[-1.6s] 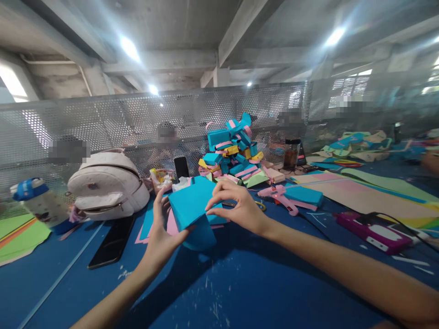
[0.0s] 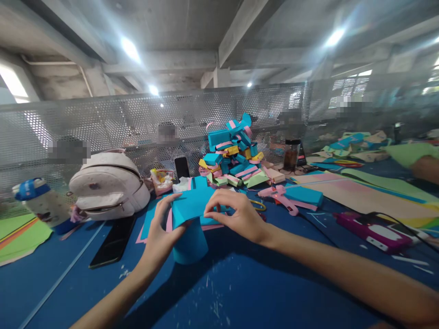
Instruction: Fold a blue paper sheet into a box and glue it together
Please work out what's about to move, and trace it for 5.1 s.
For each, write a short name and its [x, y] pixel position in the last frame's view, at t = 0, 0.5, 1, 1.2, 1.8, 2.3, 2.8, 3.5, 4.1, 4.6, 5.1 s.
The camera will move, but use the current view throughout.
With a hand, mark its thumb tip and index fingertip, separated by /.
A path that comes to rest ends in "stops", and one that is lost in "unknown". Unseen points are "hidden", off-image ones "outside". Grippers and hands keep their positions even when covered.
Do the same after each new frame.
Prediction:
folded blue paper sheet: [190, 221] [188, 217] [187, 212] [191, 211] [192, 211] [191, 215] [190, 220] [189, 220] [191, 224] stops
right hand: [205, 215]/[208, 216] [206, 210]/[204, 211] [206, 209]/[206, 209] [204, 221]/[202, 215] [206, 223]/[201, 222] [205, 223]/[202, 222] [206, 217]/[203, 216] [208, 210]/[206, 209] [206, 212]/[208, 214] stops

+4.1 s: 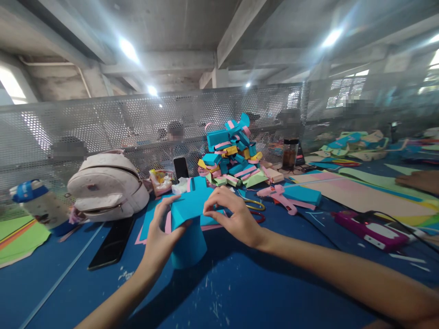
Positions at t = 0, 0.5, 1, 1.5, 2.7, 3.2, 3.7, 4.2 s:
folded blue paper sheet: [189, 225] [191, 226] [192, 227] [189, 223] [190, 227] [188, 218] stops
right hand: [205, 212]/[206, 214] [206, 213]/[206, 216] [207, 213]/[207, 216] [211, 202]/[211, 206] [208, 209]/[208, 214] [205, 217]/[201, 213] [200, 228]/[198, 223] [201, 228]/[200, 226]

